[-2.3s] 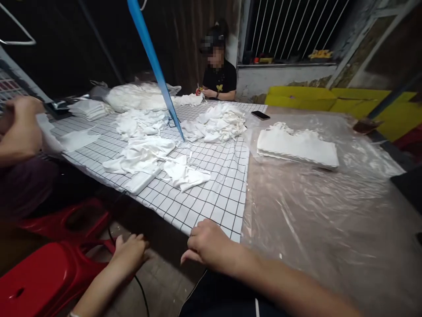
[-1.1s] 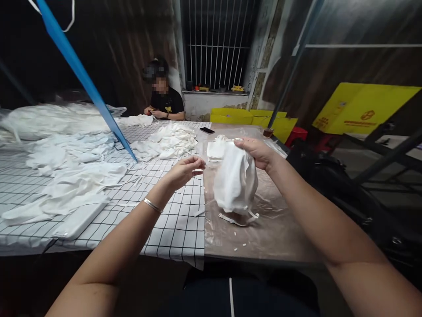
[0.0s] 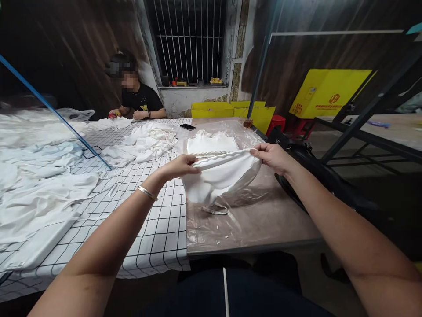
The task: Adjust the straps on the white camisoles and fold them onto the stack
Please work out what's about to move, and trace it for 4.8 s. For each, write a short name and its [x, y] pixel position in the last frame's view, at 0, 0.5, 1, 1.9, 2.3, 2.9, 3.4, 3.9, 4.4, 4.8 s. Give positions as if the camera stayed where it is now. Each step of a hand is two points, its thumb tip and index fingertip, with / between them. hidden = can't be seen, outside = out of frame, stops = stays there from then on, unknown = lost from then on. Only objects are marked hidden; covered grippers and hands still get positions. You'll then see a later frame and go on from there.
white camisole: [220, 174] [220, 170] [220, 174] [222, 209] [222, 212] [217, 212] [215, 217] [220, 203] [226, 197] [228, 194]
left hand: [199, 170]/[196, 167] [190, 161]/[188, 158] [178, 173]/[180, 169] [196, 213]/[199, 217] [199, 222]/[198, 223] [199, 192]/[197, 198] [202, 198]/[201, 203] [219, 220]/[203, 193] [200, 199]/[201, 192] [212, 170]/[209, 164]
right hand: [248, 153]/[253, 155] [253, 163]/[257, 161] [263, 172]/[265, 169] [230, 201]/[224, 195] [211, 209]/[213, 205] [214, 201]/[218, 193] [202, 192]/[201, 189] [216, 173]/[221, 167] [256, 139]/[267, 140] [209, 180]/[213, 173]

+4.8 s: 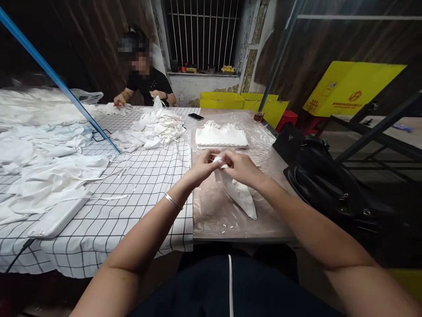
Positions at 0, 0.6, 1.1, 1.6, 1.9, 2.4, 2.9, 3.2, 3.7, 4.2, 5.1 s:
white camisole: [235, 187] [246, 156] [234, 132] [237, 183] [237, 183] [237, 183] [236, 182] [237, 182] [232, 208] [238, 207] [238, 207]
left hand: [222, 162]/[220, 156] [224, 164]/[225, 168] [194, 125]/[193, 126] [226, 242]/[225, 227] [225, 229]/[221, 230] [229, 224]/[228, 227] [160, 229]/[157, 234] [208, 182]/[204, 184] [206, 181]/[200, 184] [211, 151]/[213, 149] [236, 146]/[243, 145]
right hand: [219, 172]/[223, 165] [262, 114]/[277, 114] [276, 123]/[283, 126] [283, 220]/[285, 213] [299, 219]/[303, 211] [292, 216]/[296, 206] [265, 188]/[274, 192] [264, 186]/[271, 186] [257, 197]/[262, 198] [216, 215]/[220, 217] [236, 145]/[238, 149]

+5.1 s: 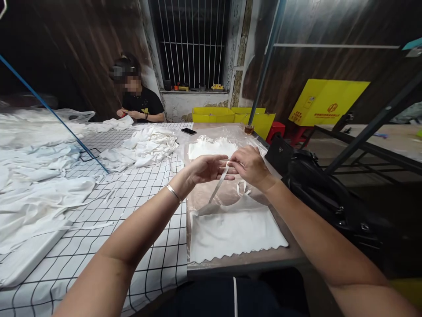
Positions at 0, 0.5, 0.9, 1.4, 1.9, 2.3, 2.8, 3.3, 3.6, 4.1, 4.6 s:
white camisole: [235, 229] [231, 229] [227, 230] [227, 229] [230, 233] [233, 234] [232, 234] [232, 232] [225, 232] [232, 226] [231, 234]
left hand: [228, 162]/[235, 161] [216, 176]/[219, 175] [214, 178]/[216, 175] [209, 184]/[209, 181] [218, 223]/[214, 221] [220, 221]/[217, 222] [218, 218]/[217, 222] [213, 223]/[213, 221] [227, 273]/[225, 241] [232, 264]/[229, 236] [245, 187]/[245, 188]
right hand: [229, 160]/[231, 165] [220, 180]/[223, 181] [211, 199]/[213, 201] [216, 211]/[219, 211] [221, 202]/[224, 201] [215, 209]/[219, 209] [212, 216]/[217, 216] [215, 217]/[217, 212] [204, 184]/[205, 178] [235, 175]/[239, 178] [249, 227]/[244, 218]

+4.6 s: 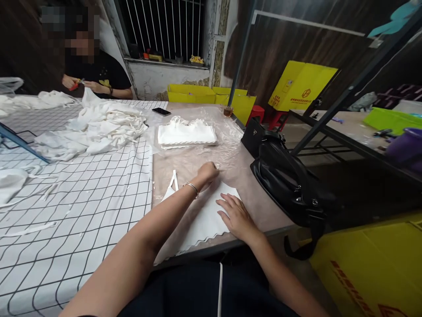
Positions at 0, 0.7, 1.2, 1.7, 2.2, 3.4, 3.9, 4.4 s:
left hand: [219, 171]/[218, 172] [229, 158]/[232, 158] [227, 170]/[233, 169] [220, 170]/[225, 168] [214, 201]/[212, 199] [217, 197]/[215, 201] stops
right hand: [220, 210]/[216, 201] [243, 184]/[239, 182] [222, 185]/[223, 187] [221, 193]/[220, 194] [220, 185]/[224, 185] [216, 195]/[218, 196] stops

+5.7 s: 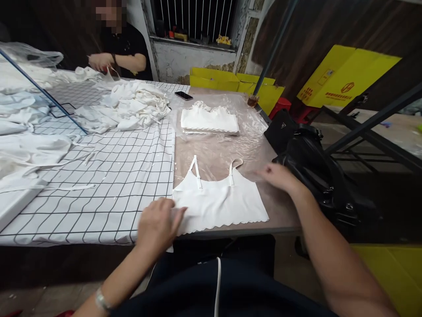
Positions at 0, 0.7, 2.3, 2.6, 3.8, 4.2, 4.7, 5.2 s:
white camisole: [219, 202] [225, 146] [210, 118] stops
white camisole: hidden hidden [138, 101] [162, 164] [180, 142] [202, 151] [225, 101] [224, 193]
left hand: [189, 211]/[182, 210] [178, 128]/[174, 121] [134, 108]/[138, 109] [158, 193]/[163, 196] [155, 99]/[144, 104] [158, 131]/[159, 128] [172, 69]/[169, 63] [175, 207]/[180, 203]
right hand: [253, 185]/[264, 187] [266, 128]/[272, 127] unknown

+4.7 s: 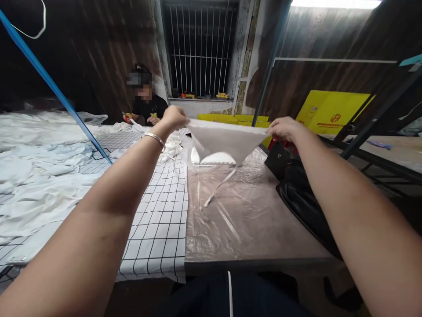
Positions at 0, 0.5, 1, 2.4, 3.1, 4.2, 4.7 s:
white camisole: [226, 142] [234, 220] [235, 230] [232, 230] stops
left hand: [188, 126]/[186, 123] [189, 236]/[193, 232] [197, 237]/[195, 236] [207, 266]/[212, 237] [223, 264]/[228, 235] [209, 197]/[219, 198] [207, 189]/[216, 188]
right hand: [260, 133]/[269, 130] [278, 228]/[277, 226] [275, 244]/[271, 233] [237, 261]/[230, 237] [201, 188]/[207, 187] [219, 219]/[216, 213] [206, 218]/[207, 211]

